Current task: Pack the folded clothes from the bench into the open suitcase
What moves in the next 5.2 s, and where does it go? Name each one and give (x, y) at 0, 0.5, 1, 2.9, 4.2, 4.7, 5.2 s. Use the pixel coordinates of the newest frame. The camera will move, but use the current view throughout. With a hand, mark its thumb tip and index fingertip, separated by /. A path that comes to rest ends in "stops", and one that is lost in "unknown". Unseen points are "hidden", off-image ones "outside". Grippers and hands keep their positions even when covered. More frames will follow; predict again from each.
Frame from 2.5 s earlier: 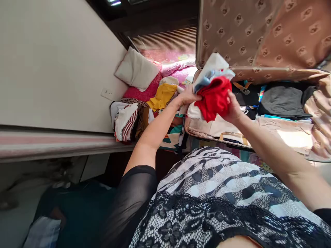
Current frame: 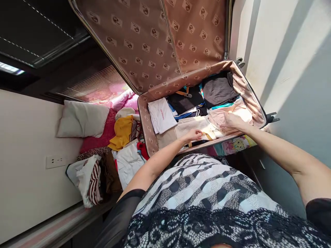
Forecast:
peach shorts: (230, 117) (232, 112) (234, 106) (111, 163) (125, 163) stops
cream folded garment: (194, 127) (194, 127) (194, 127) (194, 127) (191, 131) (188, 133) (193, 112)
left hand: (204, 136)/(203, 136) (198, 131)/(197, 132) (187, 131)/(188, 132) unknown

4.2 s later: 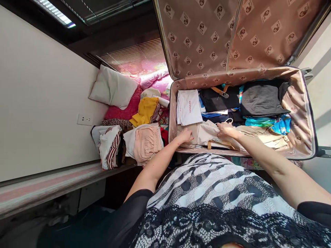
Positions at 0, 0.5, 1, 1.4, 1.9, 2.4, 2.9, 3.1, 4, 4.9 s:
cream folded garment: (212, 132) (209, 134) (232, 117) (198, 123) (174, 125) (139, 146) (138, 146) (139, 146) (139, 144) (139, 144)
taupe folded garment: (189, 133) (189, 133) (189, 133) (189, 133) (189, 133) (189, 133) (187, 136) (189, 135) hidden (127, 144)
left hand: (197, 140)/(193, 136) (192, 141)/(192, 135) (189, 137)/(189, 133) (185, 120)/(195, 124) (173, 127)/(173, 122) (137, 145)/(131, 141) (134, 148)/(130, 145) (135, 148)/(130, 145) unknown
right hand: (219, 134)/(218, 128) (218, 139)/(217, 134) (240, 119)/(239, 107) (204, 125)/(203, 115) (182, 132)/(182, 117) (196, 136)/(201, 132) (185, 135)/(189, 131) (190, 131)/(191, 129) unknown

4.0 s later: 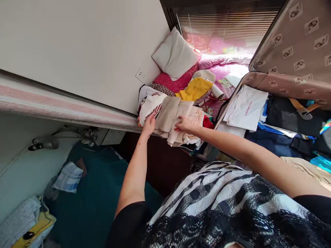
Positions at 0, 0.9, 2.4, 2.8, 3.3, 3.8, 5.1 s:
dark gray folded garment: outside outside outside outside outside hidden (261, 147)
black folded garment: (295, 117) (295, 117) (295, 117) (295, 117) (295, 117) (295, 117) (306, 110)

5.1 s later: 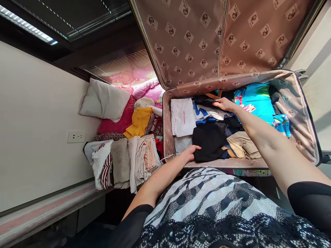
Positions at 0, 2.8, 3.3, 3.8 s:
black folded garment: (215, 101) (143, 119) stops
left hand: (202, 150)/(203, 146) (188, 132)/(186, 118) (191, 117)/(186, 112) (179, 121)/(180, 117)

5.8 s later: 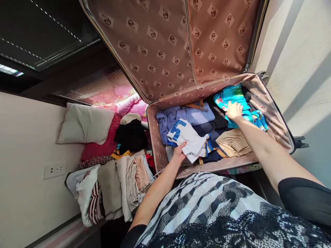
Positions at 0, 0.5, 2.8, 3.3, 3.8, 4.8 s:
white jersey with blue number 5: (187, 137) (183, 135) hidden (99, 214) (89, 219) (89, 219)
turquoise floral garment: (216, 115) (199, 123) hidden (54, 224) (60, 218) (72, 207)
small blue floral cloth: (259, 121) (259, 121) (142, 171) (141, 163) (141, 150) hidden

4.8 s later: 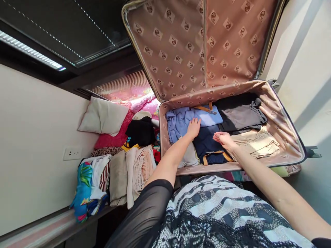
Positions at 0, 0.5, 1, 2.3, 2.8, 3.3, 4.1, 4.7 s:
periwinkle blue folded garment: (195, 118) (197, 121) (179, 123) (178, 124) (175, 127) (176, 115) (140, 132) (142, 134)
left hand: (197, 127)/(200, 120) (204, 131)/(205, 124) (185, 129)/(180, 121) (181, 125)/(176, 119) unknown
right hand: (213, 135)/(215, 134) (200, 122)/(204, 124) (188, 122)/(188, 122) unknown

